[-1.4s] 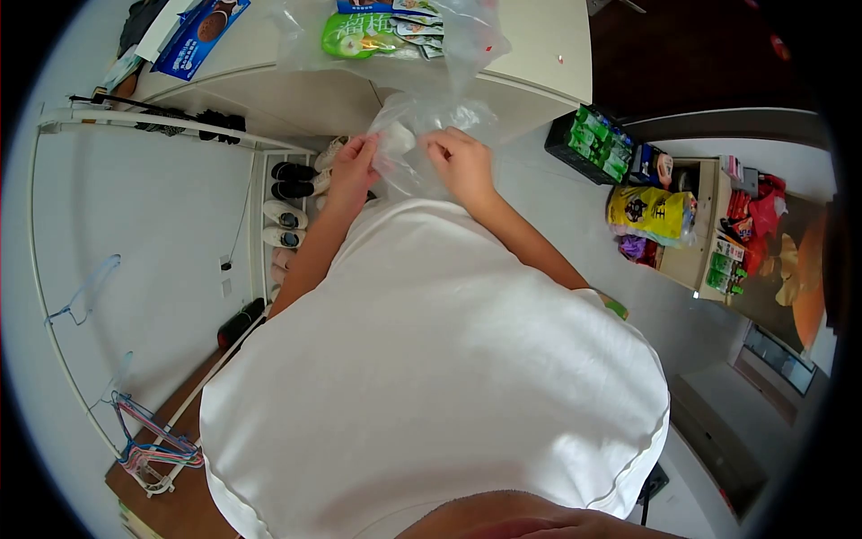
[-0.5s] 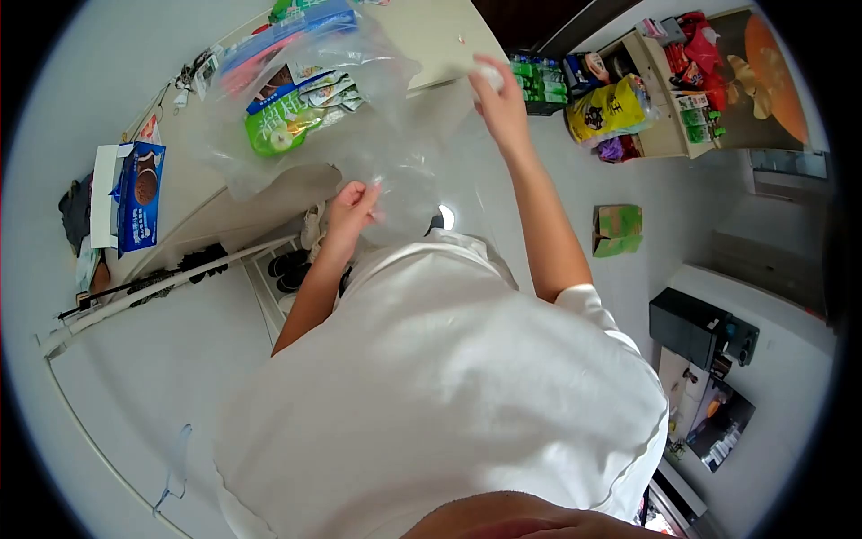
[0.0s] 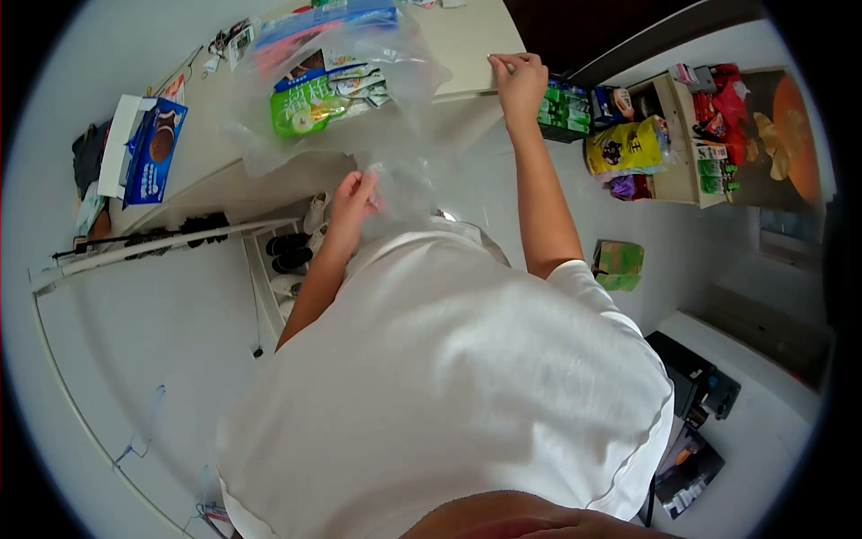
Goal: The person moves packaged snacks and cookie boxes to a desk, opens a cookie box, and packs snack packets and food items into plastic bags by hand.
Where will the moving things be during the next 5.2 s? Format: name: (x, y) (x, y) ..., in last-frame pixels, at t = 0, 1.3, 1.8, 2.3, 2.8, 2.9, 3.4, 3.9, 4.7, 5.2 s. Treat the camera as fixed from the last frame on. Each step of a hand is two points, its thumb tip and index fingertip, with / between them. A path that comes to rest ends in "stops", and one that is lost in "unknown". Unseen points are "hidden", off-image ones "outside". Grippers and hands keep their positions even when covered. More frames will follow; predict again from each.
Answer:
thin translucent plastic bag: (399, 189) (423, 176) (430, 176) (421, 181) (423, 179) (423, 179) (422, 181) (408, 199) (337, 226) (246, 237)
clear plastic bag of snacks: (337, 88) (337, 88) (337, 88) (337, 88) (337, 88) (337, 88) (337, 88) (337, 88) (337, 88) (322, 73)
left hand: (372, 174)/(371, 187) (394, 191)/(397, 198) (400, 190)/(403, 199) (395, 199)/(398, 206) (397, 198)/(399, 206) (397, 198)/(399, 204) (398, 201)/(400, 208) (374, 208)/(369, 216) (302, 277)/(288, 277) (203, 268)/(212, 256)
right hand: (491, 61)/(498, 57) (481, 49)/(486, 46) (483, 47)/(488, 43) (482, 46)/(490, 46) (484, 51)/(490, 52) (483, 50)/(488, 51) (482, 50)/(487, 52) (425, 171)/(419, 154) (369, 181)/(354, 192) (365, 87)/(372, 55)

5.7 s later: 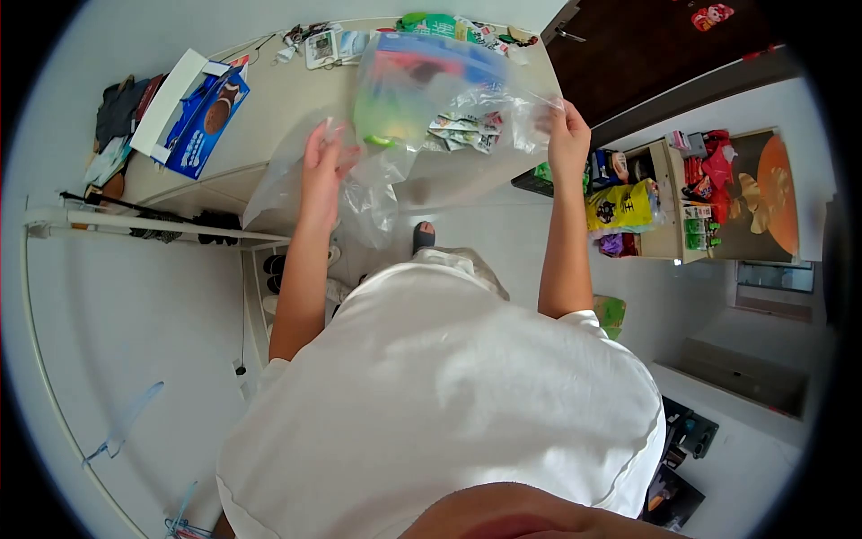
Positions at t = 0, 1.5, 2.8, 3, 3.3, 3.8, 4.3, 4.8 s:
thin translucent plastic bag: (337, 182) (293, 58) (255, 97) (257, 101) (242, 103) (265, 92) (288, 67) (287, 73)
clear plastic bag of snacks: (451, 101) (437, 116) stops
blue and pink cookie box: (438, 67) (425, 51) stops
dark green snack pouch: (428, 24) (435, 21) (327, 80) (309, 93) (269, 106) (276, 93) (303, 78) (300, 80)
left hand: (335, 139)/(329, 122) (210, 77)/(208, 65) (224, 112)/(220, 95) (214, 129)/(217, 104) (193, 154)/(182, 128) (244, 128)/(222, 103) (270, 99)/(240, 78) (263, 110)/(230, 91)
right hand: (554, 103)/(543, 99) (453, 29)/(462, 18) (269, 101)/(251, 80) (266, 119)/(257, 104) (290, 95)/(269, 97) (322, 40)/(292, 50) (414, 49)/(382, 32) (416, 34)/(389, 11)

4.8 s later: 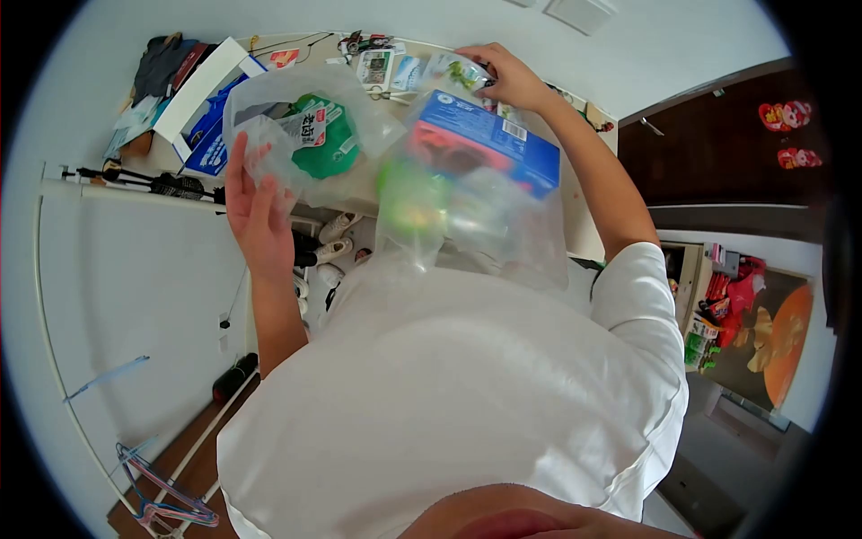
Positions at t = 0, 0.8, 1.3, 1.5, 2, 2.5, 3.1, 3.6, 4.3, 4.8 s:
thin translucent plastic bag: (307, 132) (286, 149) (306, 133) (318, 126) (306, 132) (290, 133) (301, 131) (277, 142) (250, 197) (266, 183)
clear plastic bag of snacks: (471, 189) (471, 189) (471, 189) (471, 189) (471, 189) (471, 189) (493, 184) (493, 161) (481, 144) (487, 147)
blue and pink cookie box: (485, 143) (485, 143) (485, 143) (485, 143) (485, 143) (485, 143) (501, 135) (523, 114) (522, 109) (542, 118)
light green snack pouch: (414, 198) (414, 198) (414, 198) (414, 198) (414, 198) (414, 198) (441, 173) (454, 135) (448, 105) (461, 105)
bunch of small white snack packets: hidden hidden hidden hidden hidden hidden (499, 230) (490, 208) (473, 156) (485, 147)
dark green snack pouch: (323, 137) (314, 150) (327, 152) (340, 144) (329, 144) (308, 159) (327, 150) (317, 153) (294, 228) (304, 220)
small white and green snack packet: (458, 74) (300, 130) (316, 114) (334, 108) (326, 108) (323, 108) (320, 109) (294, 136) (260, 209) (277, 196)
small white snack packet: hidden (513, 111) (518, 100) (519, 101) (445, 73) (277, 135) (280, 123) hidden hidden hidden
left hand: (270, 179)/(242, 138) (234, 198)/(207, 158) (283, 190)/(259, 139) (311, 178)/(291, 126) (262, 172)/(235, 131) (252, 212)/(225, 163) (254, 170)/(233, 126) (195, 215)/(163, 179) (143, 248)/(93, 240) (151, 211)/(96, 195)
right hand: (482, 90)/(460, 54) (332, 132)/(291, 130) (505, 92)/(509, 72) (509, 127)/(514, 91) (462, 75)/(441, 51) (310, 146)/(281, 137) (520, 178)/(527, 117) (522, 152)/(551, 110) (525, 130)/(550, 106) (537, 129)/(570, 107)

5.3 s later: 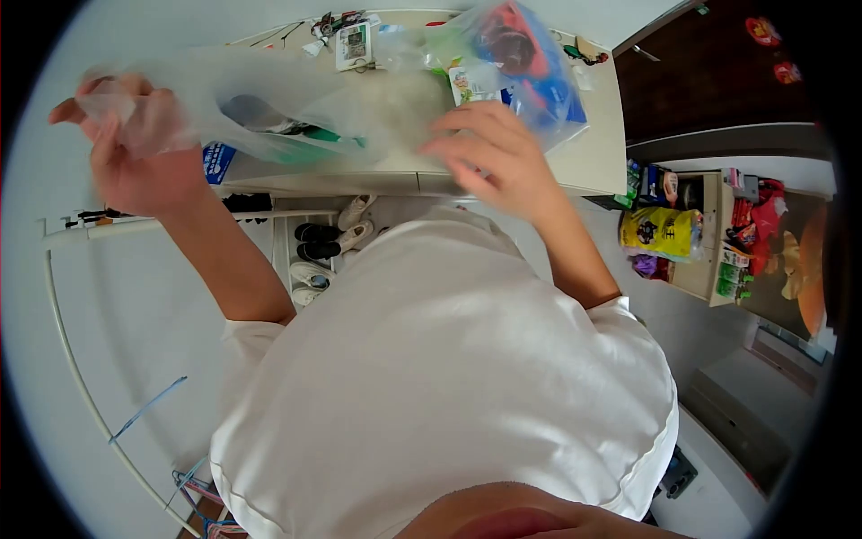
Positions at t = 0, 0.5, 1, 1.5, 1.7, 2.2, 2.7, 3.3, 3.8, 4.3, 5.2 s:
thin translucent plastic bag: (249, 110) (291, 147) (294, 148) (294, 148) (294, 148) (303, 150) (277, 155) (322, 152) (299, 148) stops
clear plastic bag of snacks: (509, 78) (509, 78) (509, 78) (509, 78) (509, 78) (509, 78) (509, 78) (509, 78) (509, 78) (504, 86) (690, 91)
blue and pink cookie box: (525, 65) (525, 65) (525, 65) (525, 65) (525, 65) (525, 65) (525, 65) (525, 65) (525, 65) (528, 68) (679, 70)
light green snack pouch: (451, 54) (451, 54) (451, 54) (451, 54) (451, 54) (451, 54) (451, 54) (451, 54) (451, 54) (451, 51) (628, 72)
dark green snack pouch: (317, 141) (317, 160) (323, 160) (323, 160) (323, 160) (331, 184) (293, 176) (300, 183) (324, 176) stops
small white and green snack packet: (307, 140) (331, 110) (297, 126) (297, 126) (297, 126) hidden hidden hidden hidden hidden hidden
open blue cookie box: (215, 155) (215, 155) (215, 155) (215, 155) (215, 155) (215, 155) (187, 123) (234, 112) (232, 95) stops
left hand: (114, 132)/(55, 138) (204, 203)/(180, 171) (218, 224)/(186, 231) (404, 212)/(385, 191) (387, 142)/(356, 92) (349, 170)/(349, 150) (211, 158)/(149, 175) (251, 148)/(210, 140) (195, 177)/(164, 171) (425, 56)/(444, 31) unknown
right hand: (453, 161)/(433, 149) (356, 164)/(340, 117) (388, 170)/(377, 139) (496, 256)/(499, 252) (510, 263)/(509, 261) (463, 216)/(452, 215) (324, 158)/(301, 158) (305, 145)/(289, 147) (381, 158)/(367, 157) (527, 151)/(547, 116) (775, 121)/(787, 119)

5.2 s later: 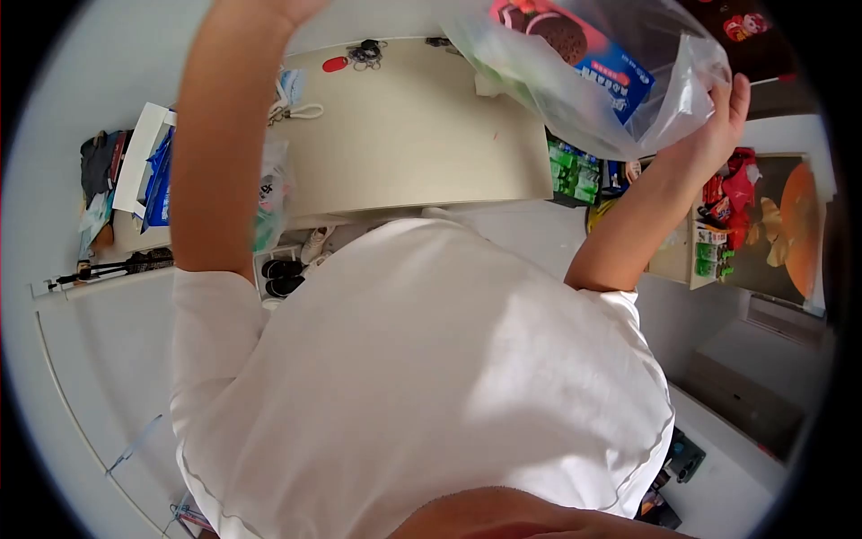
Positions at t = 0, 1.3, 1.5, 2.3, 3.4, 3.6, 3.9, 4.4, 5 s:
clear plastic bag of snacks: (593, 67) (389, 130) (390, 135) (415, 116) (407, 79) stops
blue and pink cookie box: (572, 47) (381, 97) (376, 100) (399, 85) (381, 61) (381, 61) (381, 61) (381, 61) hidden
light green snack pouch: (505, 67) (339, 146) (345, 143) (355, 140) (351, 125) (351, 125) (351, 125) (351, 125) hidden
bunch of small white snack packets: hidden (383, 135) (398, 137) (408, 121) (410, 110) (410, 110) (410, 110) hidden hidden
left hand: outside (265, 195)/(281, 120) (263, 195)/(280, 122) (273, 175)/(290, 104) (251, 183)/(251, 174) (359, 206)/(366, 202) (566, 255)/(568, 258) (679, 291)/(678, 293) (723, 269)/(721, 270)
right hand: (709, 75)/(727, 69) (405, 168)/(390, 134) (401, 140)/(398, 117) (415, 101)/(438, 89) (427, 147)/(428, 127) (451, 183)/(453, 172) (558, 254)/(562, 248) (664, 289)/(665, 283) (719, 286)/(719, 282)

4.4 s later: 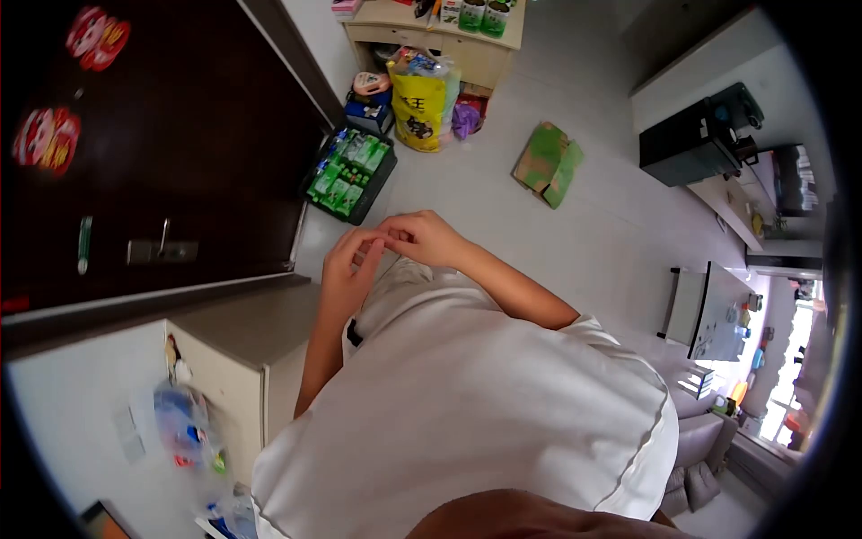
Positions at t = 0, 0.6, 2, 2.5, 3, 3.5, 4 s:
black and red snack pouch: hidden hidden outside outside (442, 25) (474, 127) (459, 246)
left hand: (378, 241)/(384, 237) (462, 25)/(464, 28) outside outside (432, 29)/(429, 38) (477, 132)/(458, 138) (468, 273)/(458, 262)
right hand: (387, 242)/(381, 236) (487, 36)/(481, 34) outside outside (469, 15)/(452, 25) (499, 115)/(481, 123) (453, 215)/(456, 228)

